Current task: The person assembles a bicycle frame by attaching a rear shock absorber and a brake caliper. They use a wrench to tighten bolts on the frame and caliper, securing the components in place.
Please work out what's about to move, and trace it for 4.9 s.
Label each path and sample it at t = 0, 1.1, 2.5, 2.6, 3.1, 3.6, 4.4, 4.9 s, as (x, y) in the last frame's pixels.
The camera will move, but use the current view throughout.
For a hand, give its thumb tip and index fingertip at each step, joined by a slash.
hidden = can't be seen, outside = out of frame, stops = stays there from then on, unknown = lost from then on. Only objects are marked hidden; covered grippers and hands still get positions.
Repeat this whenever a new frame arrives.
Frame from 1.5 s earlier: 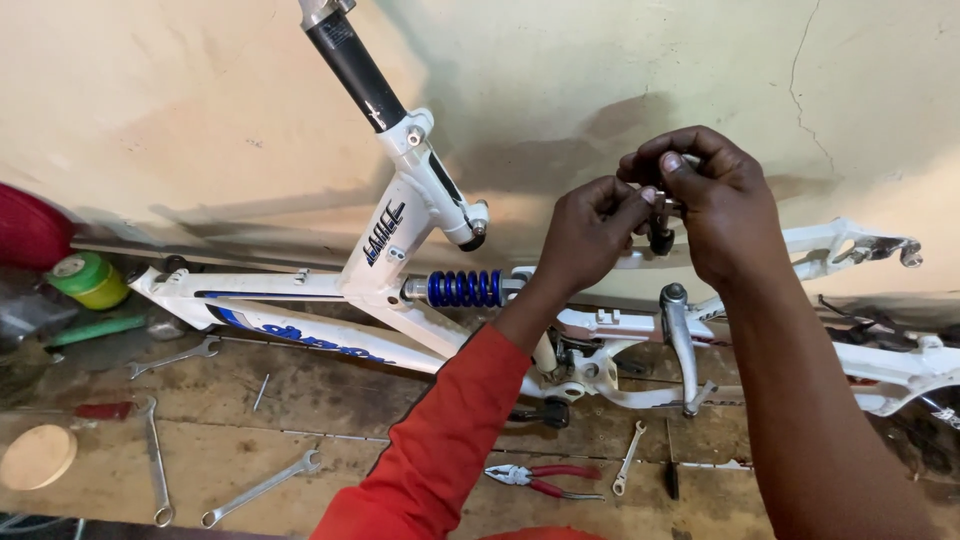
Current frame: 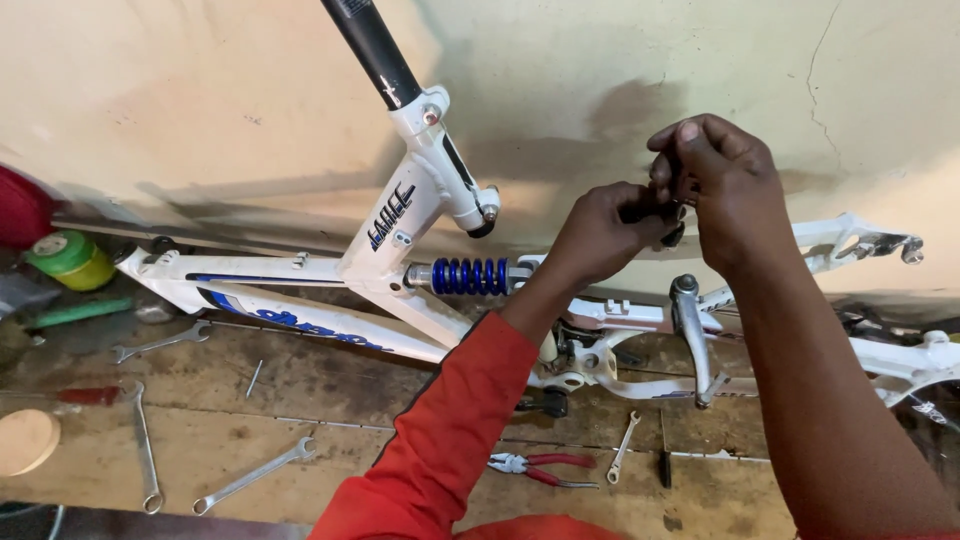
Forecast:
folding hex key multi-tool: (678, 177) (667, 200) hidden hidden hidden hidden (682, 225) (689, 214)
black brake caliper arm: (670, 228) (657, 223) (645, 177) (652, 175) (659, 172) (672, 166) (669, 198) (665, 196)
left hand: (671, 220)/(662, 227) (671, 247)/(664, 223) (620, 232)/(639, 207) (621, 237)/(643, 201) (627, 234)/(662, 179) (639, 224)/(666, 202) (659, 229)/(667, 212) (658, 223)/(666, 211)
right hand: (682, 124)/(656, 150) (681, 89)/(664, 176) (594, 238)/(639, 252) (599, 243)/(641, 250) (617, 256)/(663, 250) (688, 232)/(672, 241) (662, 259)/(705, 257) (697, 248)/(715, 245)

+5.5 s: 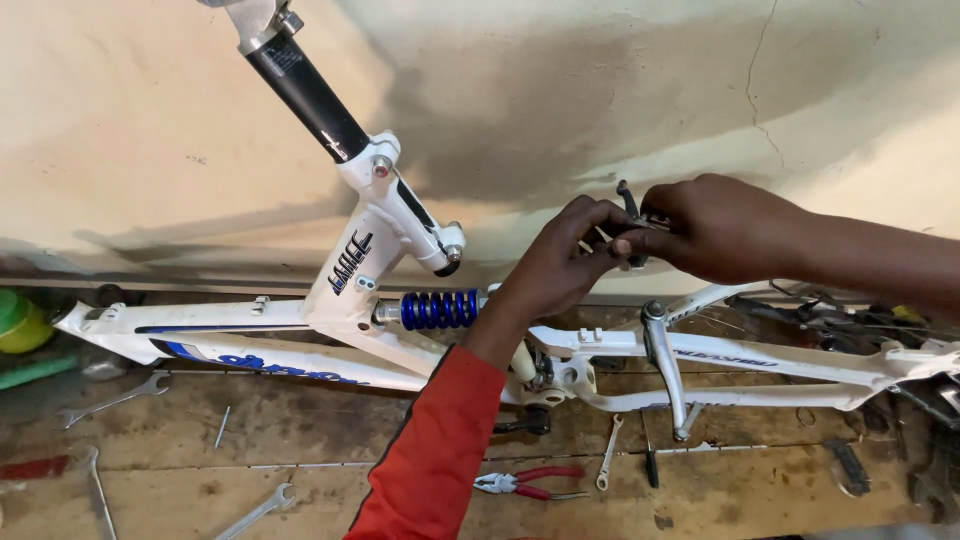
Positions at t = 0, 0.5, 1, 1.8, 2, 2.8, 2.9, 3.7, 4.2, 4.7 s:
folding hex key multi-tool: (654, 222) (654, 217) (671, 191) (645, 189) (639, 203) (640, 195) (640, 194) (622, 198) hidden hidden
black brake caliper arm: (631, 216) (637, 235) (648, 238) (632, 239) (631, 242) (632, 242) (633, 243) (615, 244) (618, 247) (610, 258)
left hand: (630, 243)/(633, 230) (636, 243)/(634, 235) (649, 231)/(645, 211) (635, 233)/(640, 220) (641, 230)/(642, 212) (642, 239)/(640, 215) (640, 242)/(641, 218) (634, 237)/(626, 236) (629, 247)/(627, 239) (634, 269)/(618, 243)
right hand: (618, 244)/(653, 243) (650, 258)/(629, 236) (647, 225)/(643, 211) (612, 179)/(612, 186) (635, 147)/(611, 185) (643, 201)/(644, 163) (640, 205)/(636, 159) (612, 188)/(594, 172) (624, 132)/(600, 189) (601, 145)/(642, 219)

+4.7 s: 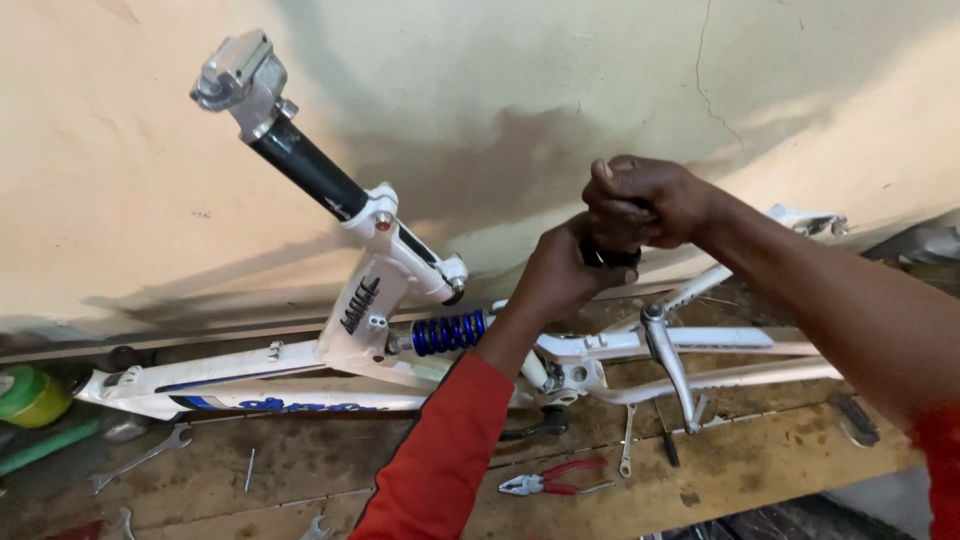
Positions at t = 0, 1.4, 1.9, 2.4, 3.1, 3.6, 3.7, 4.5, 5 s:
left hand: (637, 263)/(617, 240) (619, 246)/(623, 241) (615, 253)/(617, 254) (631, 252)/(628, 253) (629, 259)/(630, 263) (617, 264)/(625, 257) (627, 260)/(627, 256) (616, 254)/(622, 252) (618, 250)/(623, 252)
right hand: (593, 155)/(640, 218) (585, 164)/(599, 201) (573, 189)/(588, 218) (617, 98)/(612, 188) (587, 161)/(598, 210) (585, 154)/(602, 195) (588, 174)/(608, 210) (613, 132)/(588, 192) (589, 161)/(595, 192)

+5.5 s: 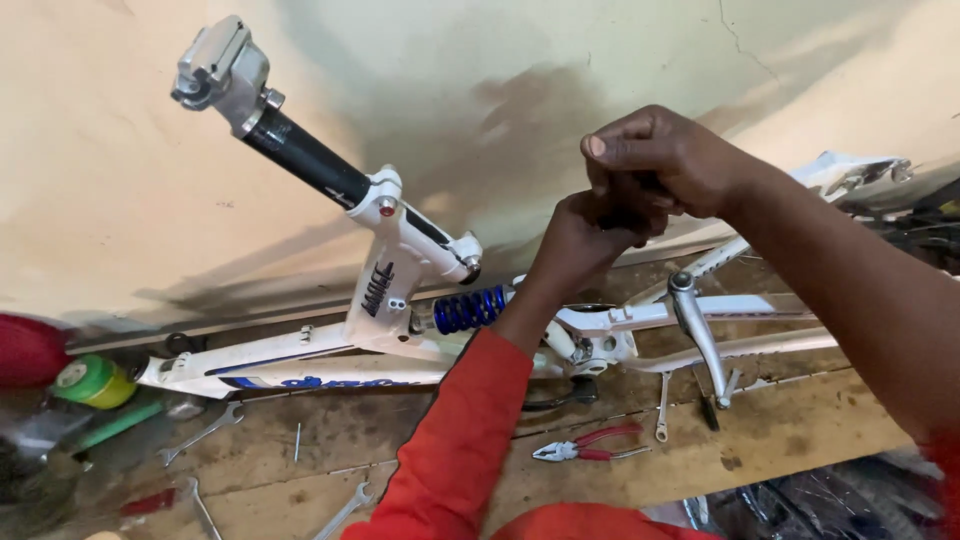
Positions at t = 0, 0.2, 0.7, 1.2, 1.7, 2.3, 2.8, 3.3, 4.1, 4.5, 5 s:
folding hex key multi-tool: hidden hidden (651, 162) hidden hidden hidden (693, 163) (667, 158) (671, 158) (667, 155) (636, 184)
left hand: (639, 228)/(645, 222) (640, 231)/(648, 223) (656, 225)/(650, 222) (647, 230)/(653, 223) (651, 224)/(652, 219) (661, 219)/(652, 215) (666, 215)/(654, 220) (666, 209)/(653, 218) (667, 205)/(640, 228) (666, 195)/(653, 217) (650, 219)/(645, 226)
right hand: (588, 143)/(601, 192) (595, 140)/(616, 161) (635, 80)/(624, 192) (615, 118)/(616, 175) (602, 116)/(613, 148) (590, 137)/(604, 162) (753, 60)/(667, 143) (715, 48)/(645, 149) (733, 55)/(649, 144) (704, 120)/(645, 124) (638, 131)/(615, 153)

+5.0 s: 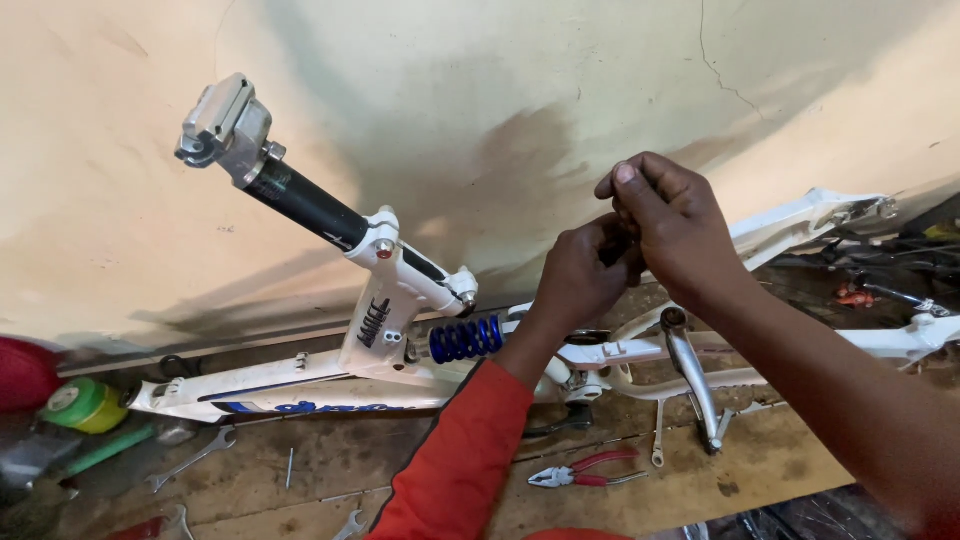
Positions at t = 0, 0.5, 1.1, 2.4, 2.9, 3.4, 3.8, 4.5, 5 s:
folding hex key multi-tool: (627, 219) (625, 215) (635, 191) (640, 201) (657, 202) (654, 204) (651, 203) (639, 211) (638, 197)
black brake caliper arm: hidden hidden hidden hidden (620, 241) (621, 235) (618, 237) (634, 242) (646, 245)
left hand: (641, 253)/(637, 259) (631, 258)/(632, 260) (643, 259)/(643, 250) (637, 260)/(637, 251) (656, 243)/(645, 246) (656, 250)/(647, 244) (656, 253)/(645, 246) (647, 255)/(641, 240) (649, 229)/(647, 216)
right hand: (628, 169)/(607, 188) (598, 148)/(587, 199) (606, 115)/(582, 194) (661, 120)/(601, 196) (703, 111)/(615, 171) (672, 140)/(622, 178) (665, 139)/(621, 185) (633, 130)/(601, 219) (638, 133)/(588, 171)

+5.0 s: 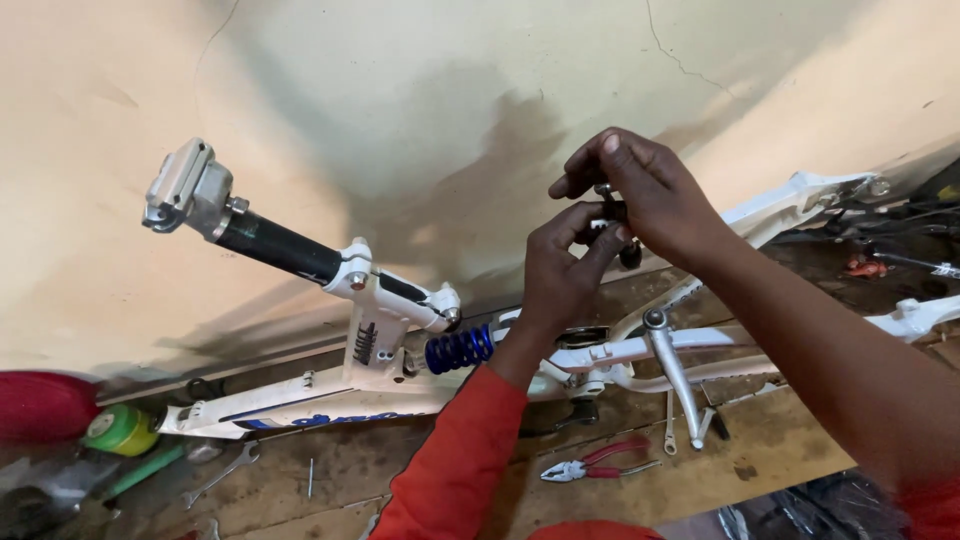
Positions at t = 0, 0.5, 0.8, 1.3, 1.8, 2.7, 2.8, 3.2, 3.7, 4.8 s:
folding hex key multi-tool: (609, 201) (629, 203) (617, 209) (632, 205) (632, 194) (617, 202) (618, 206) (624, 209) (620, 224) (614, 203)
black brake caliper arm: (627, 245) (631, 244) (634, 245) (636, 246) (639, 248) (603, 239) (604, 245) (608, 237) (612, 244) (604, 248)
left hand: (628, 228)/(627, 215) (634, 219)/(626, 200) (642, 215)/(636, 200) (637, 219)/(620, 227) (632, 226)/(621, 224) (614, 231)/(614, 242) (616, 235)/(614, 245) (632, 247)/(605, 245) (639, 255)/(622, 249) (633, 253)/(624, 247)
right hand: (601, 139)/(559, 178) (635, 138)/(563, 173) (610, 187)/(618, 165) (618, 216)/(619, 199) (615, 209)/(621, 186) (595, 208)/(605, 184) (600, 202)/(587, 184) (625, 159)/(587, 174) (582, 157)/(564, 178) (605, 124)/(574, 216)

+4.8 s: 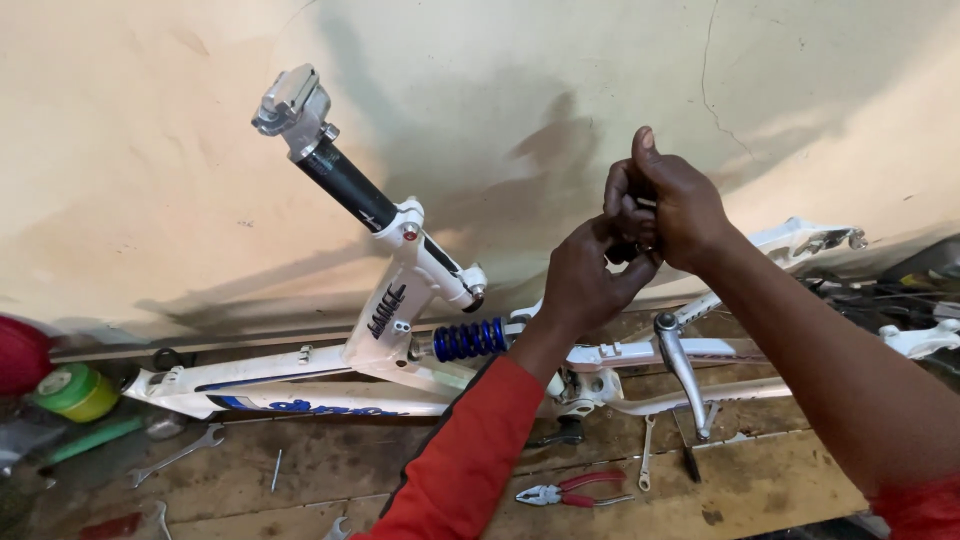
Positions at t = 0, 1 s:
folding hex key multi-tool: (642, 204) (664, 202)
right hand: (645, 130)/(601, 214) (626, 152)/(615, 212)

